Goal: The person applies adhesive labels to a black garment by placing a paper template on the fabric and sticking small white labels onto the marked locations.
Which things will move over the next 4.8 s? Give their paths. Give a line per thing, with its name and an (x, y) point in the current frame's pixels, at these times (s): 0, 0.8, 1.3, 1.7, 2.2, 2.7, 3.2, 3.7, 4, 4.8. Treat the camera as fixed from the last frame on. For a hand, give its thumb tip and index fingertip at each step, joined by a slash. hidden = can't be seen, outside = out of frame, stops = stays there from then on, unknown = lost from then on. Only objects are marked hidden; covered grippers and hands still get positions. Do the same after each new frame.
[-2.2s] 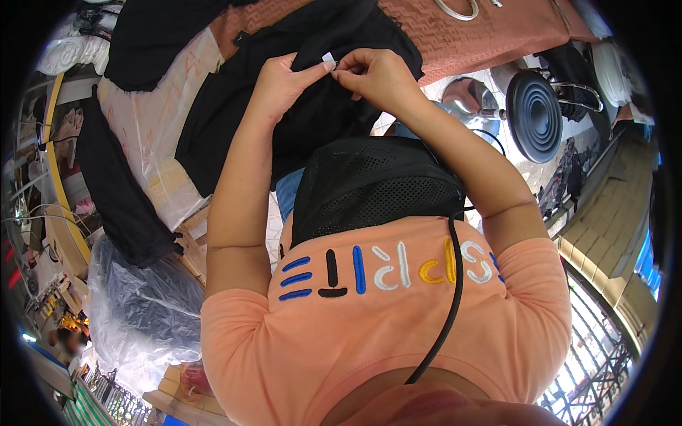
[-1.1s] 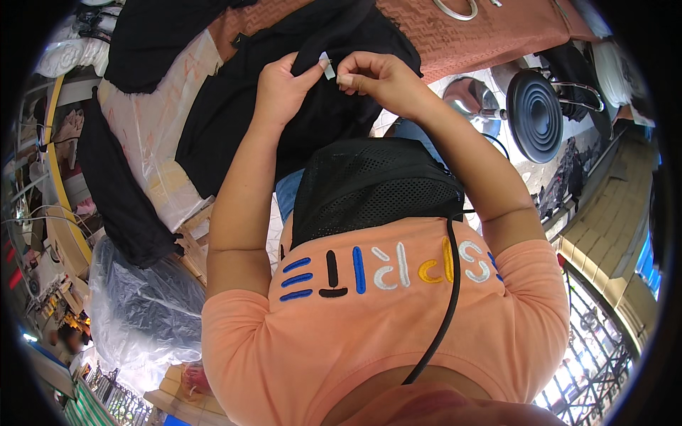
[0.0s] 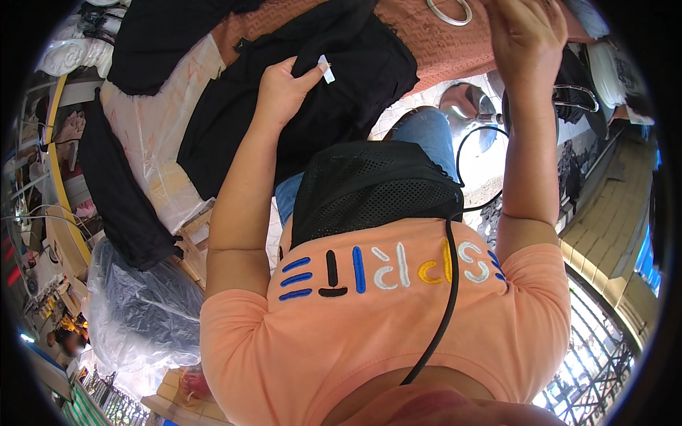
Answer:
right hand: (487, 3)/outside (343, 244)/(338, 225) (336, 276)/(312, 271) (352, 75)/(342, 70) (349, 74)/(344, 69) (351, 76)/(347, 71) (351, 76)/(347, 71) (349, 74)/(344, 69) stops

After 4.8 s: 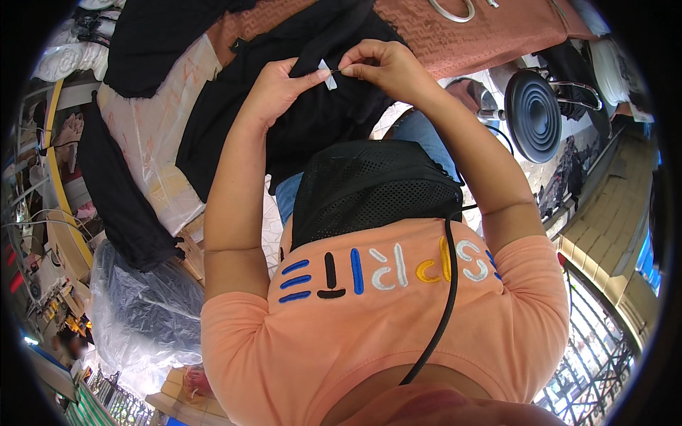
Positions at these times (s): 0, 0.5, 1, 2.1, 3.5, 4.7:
sewing needle with thread: (336, 70) (336, 67) (338, 65) (337, 69) hidden (331, 87)
left hand: (329, 76)/(325, 72) (324, 70)/(313, 69) (325, 70)/(315, 70) (326, 71)/(318, 69) (327, 69)/(301, 66) (328, 69)/(312, 68)
right hand: (346, 72)/(343, 68) (353, 70)/(348, 64) (351, 71)/(346, 64) (353, 73)/(344, 67) outside/(376, 1) (343, 85)/(340, 80)

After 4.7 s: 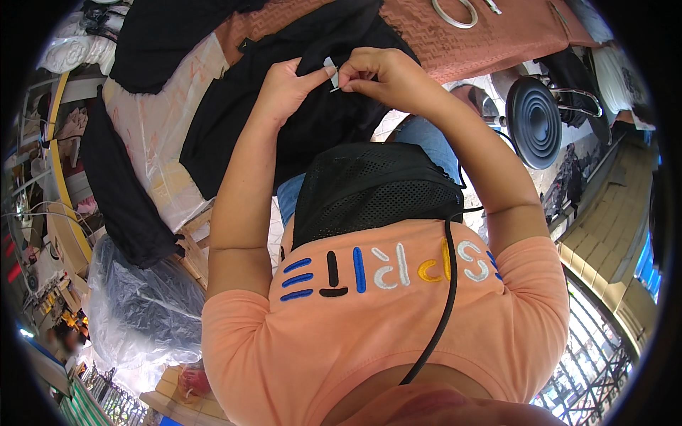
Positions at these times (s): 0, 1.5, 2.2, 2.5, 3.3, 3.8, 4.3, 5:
sewing needle with thread: (336, 88) hidden hidden hidden hidden hidden (341, 75) (340, 70)
right hand: (348, 87)/(345, 82) outside outside outside (435, 12)/outside (360, 97)/(338, 88) (355, 81)/(348, 75) (357, 76)/(352, 71)

